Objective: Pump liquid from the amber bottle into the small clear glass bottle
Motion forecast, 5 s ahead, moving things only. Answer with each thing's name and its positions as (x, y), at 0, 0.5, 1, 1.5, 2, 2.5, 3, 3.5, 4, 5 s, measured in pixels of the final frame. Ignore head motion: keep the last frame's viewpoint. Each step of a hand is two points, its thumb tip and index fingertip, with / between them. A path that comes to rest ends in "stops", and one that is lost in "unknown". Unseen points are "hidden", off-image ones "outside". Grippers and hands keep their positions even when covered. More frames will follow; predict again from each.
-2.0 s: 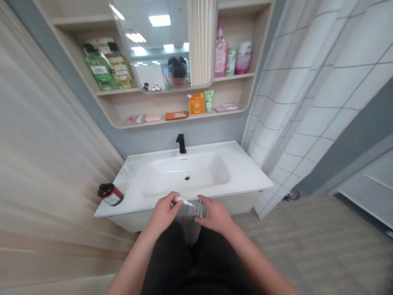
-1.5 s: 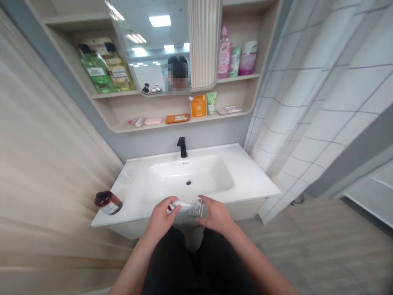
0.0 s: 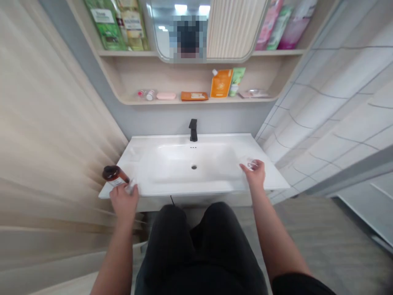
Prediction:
amber bottle with white label: (115, 176) (115, 175) (166, 186) (203, 208) (201, 209) (202, 209) (206, 203) (208, 199) (197, 193) (172, 161)
small black bottle cap: (107, 170) (107, 170) (160, 180) (203, 206) (200, 205) (199, 203) (125, 178) stops
left hand: (135, 186)/(128, 185) (124, 174)/(107, 172) (174, 189)/(162, 171) (199, 203)/(206, 195) (205, 205)/(209, 196) (201, 204)/(200, 203) (130, 180)/(125, 176) (124, 181)/(121, 177) (202, 206)/(195, 186) (179, 164)/(172, 158)
right hand: (240, 165)/(252, 162) (248, 161)/(263, 160) (188, 208)/(193, 181) (194, 221)/(196, 195) (192, 221)/(195, 198) (193, 220)/(195, 200) (198, 216)/(201, 196) (199, 211)/(204, 192) (188, 205)/(196, 183) (247, 162)/(259, 160)

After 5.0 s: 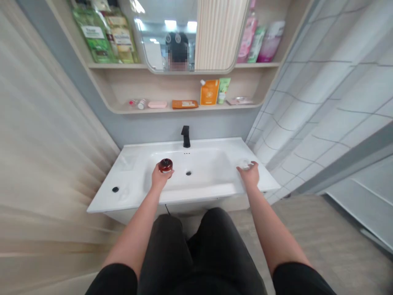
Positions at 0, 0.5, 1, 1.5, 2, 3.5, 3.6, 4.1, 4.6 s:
amber bottle with white label: (166, 167) (168, 167) (170, 165) (176, 168) stops
small clear glass bottle: (245, 166) (197, 165) (193, 171) stops
left hand: (173, 171)/(165, 165) (174, 172)/(167, 164) (176, 169)/(169, 163) (180, 174)/(176, 164) (178, 176)/(177, 164) (174, 173)/(177, 163) stops
right hand: (239, 165)/(250, 163) (195, 172)/(200, 160) (189, 178)/(192, 166) stops

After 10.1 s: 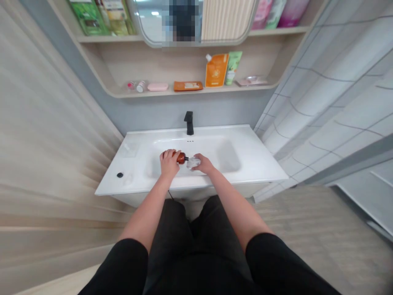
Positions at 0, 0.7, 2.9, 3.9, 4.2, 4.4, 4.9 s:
amber bottle with white label: (178, 157) (178, 157) (178, 156) (196, 173) (202, 187) (205, 192) (207, 200)
small clear glass bottle: (193, 162) (193, 163) hidden (260, 158) stops
white pump top with tube: (128, 178) (128, 178) (128, 178) (128, 178) (128, 178) (135, 179) (157, 184)
left hand: (176, 162)/(181, 151) (176, 161)/(182, 151) (183, 162)/(175, 153) (204, 180)/(194, 167) (173, 183)/(170, 174) (133, 179)/(129, 174) (157, 188)/(159, 181)

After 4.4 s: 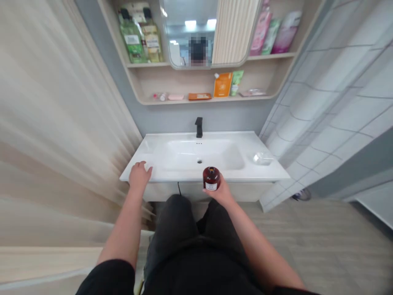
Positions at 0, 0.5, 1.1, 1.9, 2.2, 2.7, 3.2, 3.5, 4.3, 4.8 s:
amber bottle with white label: (211, 179) (212, 185) (210, 188) (218, 175) (235, 164) (178, 157) (148, 160) stops
small clear glass bottle: (262, 159) (262, 159) (262, 159) (262, 159) (262, 159) (262, 159) (262, 159) (262, 159) (263, 157) (227, 163)
white pump top with tube: (152, 168) (172, 168) (201, 171) (184, 157) (169, 160) (126, 170) (110, 182) (116, 180) (166, 170) (183, 161)
left hand: (151, 167)/(148, 164) (173, 169)/(174, 165) (204, 172)/(204, 170) (187, 157)/(186, 156) (172, 159)/(171, 160) (127, 170)/(129, 170) (105, 180)/(108, 180) (112, 177)/(114, 177) (166, 168)/(166, 168) (186, 160)/(186, 161)
right hand: (203, 189)/(210, 174) (205, 196)/(211, 179) (207, 200)/(210, 180) (212, 185)/(218, 170) (225, 171)/(234, 163) (173, 167)/(178, 155) (143, 169)/(149, 159) (153, 170)/(159, 154) (255, 158)/(271, 155) (222, 167)/(228, 157)

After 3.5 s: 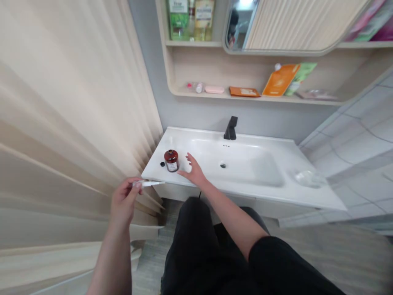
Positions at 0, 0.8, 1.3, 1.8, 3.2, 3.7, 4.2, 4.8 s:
small clear glass bottle: (309, 179) (311, 178) (273, 182) (247, 206) (257, 218) (255, 217) (255, 207) (255, 203)
white pump top with tube: (144, 184) (208, 184) (239, 181) (263, 197) (283, 225) (277, 220) (273, 204) (272, 200)
left hand: (140, 182)/(141, 181) (206, 182)/(203, 180) (239, 180)/(233, 178) (261, 196)/(255, 191) (267, 221)/(291, 216) (259, 217)/(283, 212) (258, 206)/(275, 199) (258, 202)/(269, 194)
right hand: (179, 173)/(187, 155) (300, 177)/(322, 177) (267, 187)/(275, 175) (243, 219)/(248, 195) (253, 231)/(256, 207) (252, 228)/(254, 205) (255, 219)/(256, 197) (254, 216)/(256, 194)

